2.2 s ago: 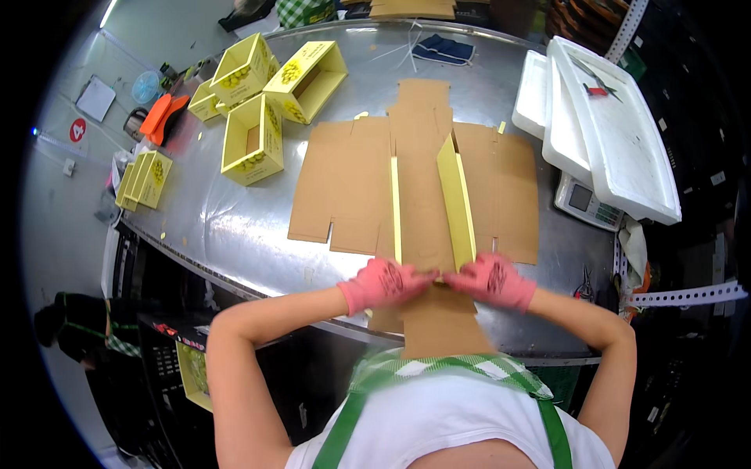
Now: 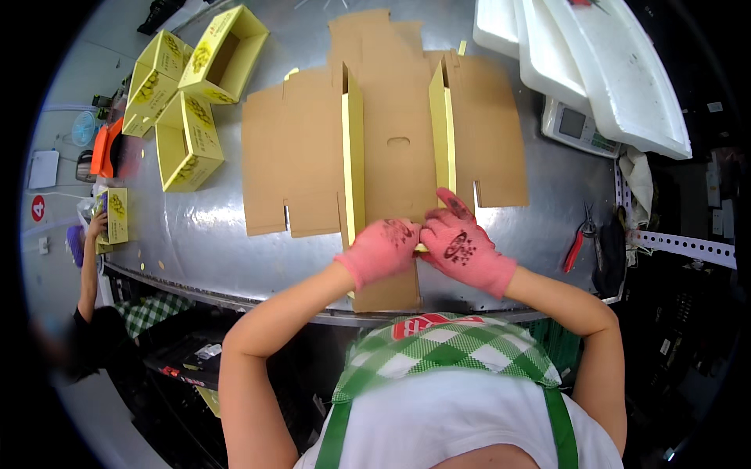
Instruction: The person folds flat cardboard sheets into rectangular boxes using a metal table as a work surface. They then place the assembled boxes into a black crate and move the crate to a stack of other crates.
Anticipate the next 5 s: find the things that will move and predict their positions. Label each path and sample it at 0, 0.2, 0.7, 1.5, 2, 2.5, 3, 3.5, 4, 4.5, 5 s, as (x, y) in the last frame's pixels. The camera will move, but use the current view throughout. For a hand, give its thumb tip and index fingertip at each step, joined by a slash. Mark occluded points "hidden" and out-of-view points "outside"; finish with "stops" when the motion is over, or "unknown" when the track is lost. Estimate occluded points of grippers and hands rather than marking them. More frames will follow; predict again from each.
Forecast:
yellow and brown folding cardboard box: (399, 164) (403, 171) (397, 177) (391, 175) (401, 184) (408, 188) (405, 191) (403, 182) (399, 186) (402, 204) (406, 223)
left hand: (415, 254)/(413, 239) (408, 268)/(421, 239) (404, 283)/(434, 242) (419, 269)/(432, 225) (362, 208)/(353, 181) (369, 209)/(365, 185) (368, 210)/(375, 196) (362, 207)/(361, 180) (281, 205)/(275, 186) (334, 208)/(342, 188) (364, 160)/(372, 134)
right hand: (439, 246)/(427, 230) (439, 265)/(451, 198) (443, 253)/(446, 200) (448, 250)/(449, 192) (417, 275)/(403, 248) (420, 275)/(388, 253) (427, 278)/(391, 255) (418, 264)/(399, 238) (525, 152)/(515, 131) (465, 194)/(460, 176) (434, 150)/(417, 128)

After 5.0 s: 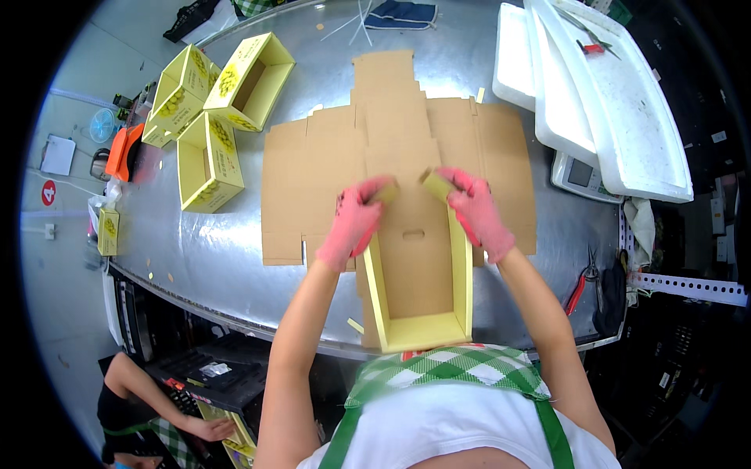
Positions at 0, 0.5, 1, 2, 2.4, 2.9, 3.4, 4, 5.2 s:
yellow and brown folding cardboard box: (418, 267) (414, 293) (414, 293) (419, 302) (415, 299) (414, 294) (411, 294) (415, 300) (427, 289)
left hand: (382, 206)/(390, 181) (403, 248)/(409, 233) (388, 242)/(387, 233) (400, 262)/(389, 237) (417, 239)/(407, 200) (429, 228)/(420, 201) (425, 211)/(416, 203) (342, 218)/(357, 207) (363, 220)/(378, 221)
right hand: (448, 200)/(433, 177) (426, 216)/(425, 192) (422, 204)/(417, 215) (428, 254)/(417, 227) (433, 224)/(421, 205) (461, 207)/(427, 207) (461, 212)/(427, 213) (387, 252)/(375, 210) (390, 229)/(374, 214)

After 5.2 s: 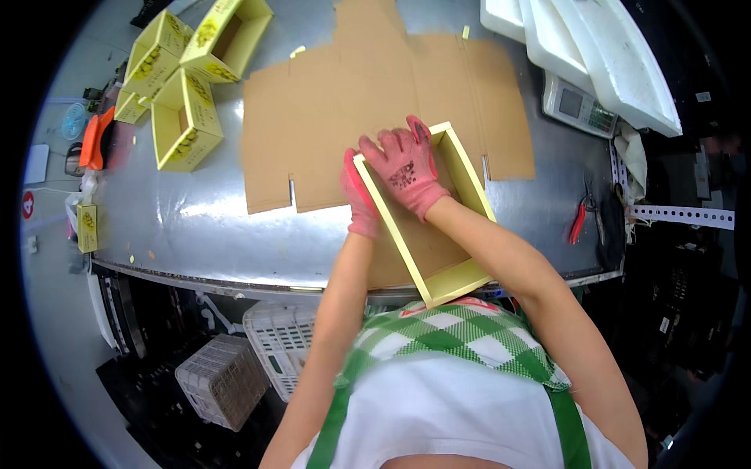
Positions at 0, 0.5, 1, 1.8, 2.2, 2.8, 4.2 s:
yellow and brown folding cardboard box: (426, 220) (428, 214) (430, 214) (433, 212) (425, 177) (376, 174) (248, 2)
yellow and brown folding cardboard box: (385, 111) (385, 111) (385, 111) (385, 111) (385, 111) (385, 111) (380, 127)
left hand: (352, 153)/(367, 153) (262, 181)/(267, 157) (334, 140)/(350, 120) (338, 212)/(336, 188) (374, 215)/(366, 182) (363, 215)/(357, 201) (252, 177)/(243, 178)
right hand: (382, 157)/(365, 140) (527, 80)/(504, 73) (444, 102)/(420, 105) (518, 171)/(496, 164) (490, 207)/(464, 198) (442, 187)/(419, 166) (491, 142)/(510, 137)

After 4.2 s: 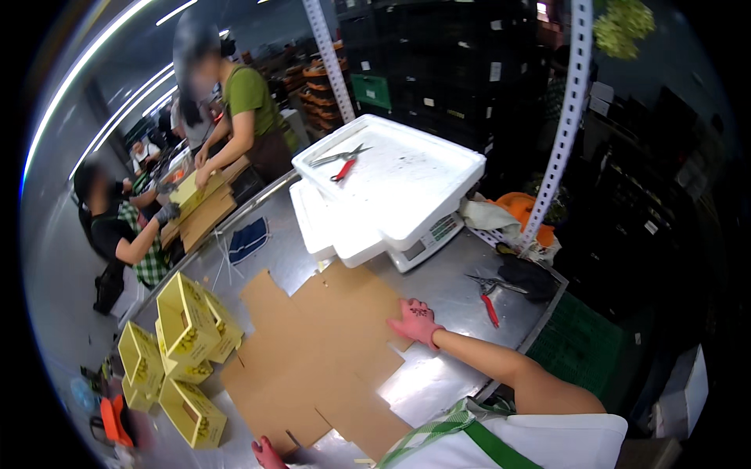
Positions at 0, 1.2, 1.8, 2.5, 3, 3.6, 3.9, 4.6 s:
yellow and brown folding cardboard box: (319, 366) (328, 357) (325, 353) (327, 355) (326, 352) (325, 351) (327, 350) (319, 363)
stack of white foam trays: (381, 188) (381, 188) (381, 188) (378, 171) (408, 171) stops
left hand: (264, 435)/(258, 438) (317, 402)/(285, 402) (325, 400)/(287, 401) (321, 406)/(284, 409) (321, 405)/(284, 408) (325, 399)/(289, 405) (325, 399)/(296, 408) (348, 419)/(335, 393)
right hand: (391, 322)/(403, 304) (371, 337)/(369, 324) (340, 259)/(340, 259) (371, 219)/(375, 216) (422, 222)/(422, 221) (378, 340)/(372, 316) (373, 327)/(386, 300) (357, 351)/(341, 349)

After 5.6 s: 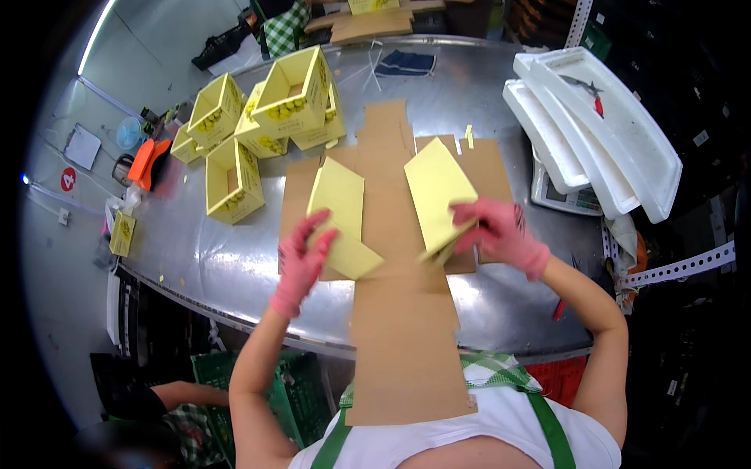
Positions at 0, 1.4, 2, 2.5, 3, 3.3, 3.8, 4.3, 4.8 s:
yellow and brown folding cardboard box: (393, 229) (415, 256) (422, 245) (423, 241) (426, 240) (423, 238) (423, 247) (421, 250) (408, 256)
left hand: (333, 233)/(326, 211) (402, 338)/(419, 313) (404, 308)/(375, 281) (410, 294)/(404, 270) (401, 315)/(392, 300) (430, 316)/(426, 304) (424, 335)/(444, 302) (418, 335)/(445, 308) (416, 339)/(443, 314)
right hand: (460, 240)/(451, 205) (462, 324)/(442, 315) (444, 316)/(446, 290) (441, 310)/(448, 273) (446, 313)/(451, 304) (444, 309)/(439, 298) (445, 324)/(457, 282) (455, 318)/(459, 279) (448, 319)/(449, 281)

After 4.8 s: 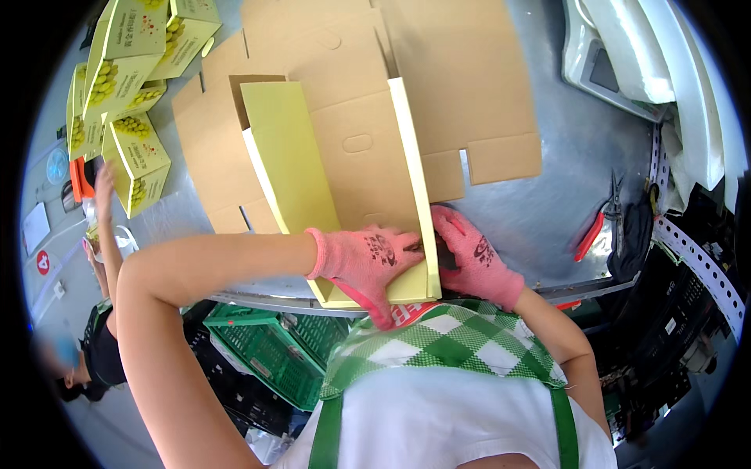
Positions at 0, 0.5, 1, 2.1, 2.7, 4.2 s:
yellow and brown folding cardboard box: (358, 182) (372, 179) (369, 173) (378, 191) (378, 192) (386, 252)
left hand: (384, 321)/(423, 258) (389, 320)/(422, 258) (388, 321)/(416, 244) (329, 237)/(371, 220) (343, 245)/(352, 210) (342, 198)/(359, 174)
right hand: (429, 269)/(426, 216) (435, 269)/(424, 218) (426, 265)/(423, 206) (401, 319)/(374, 262) (408, 322)/(381, 260) (411, 171)/(390, 164)

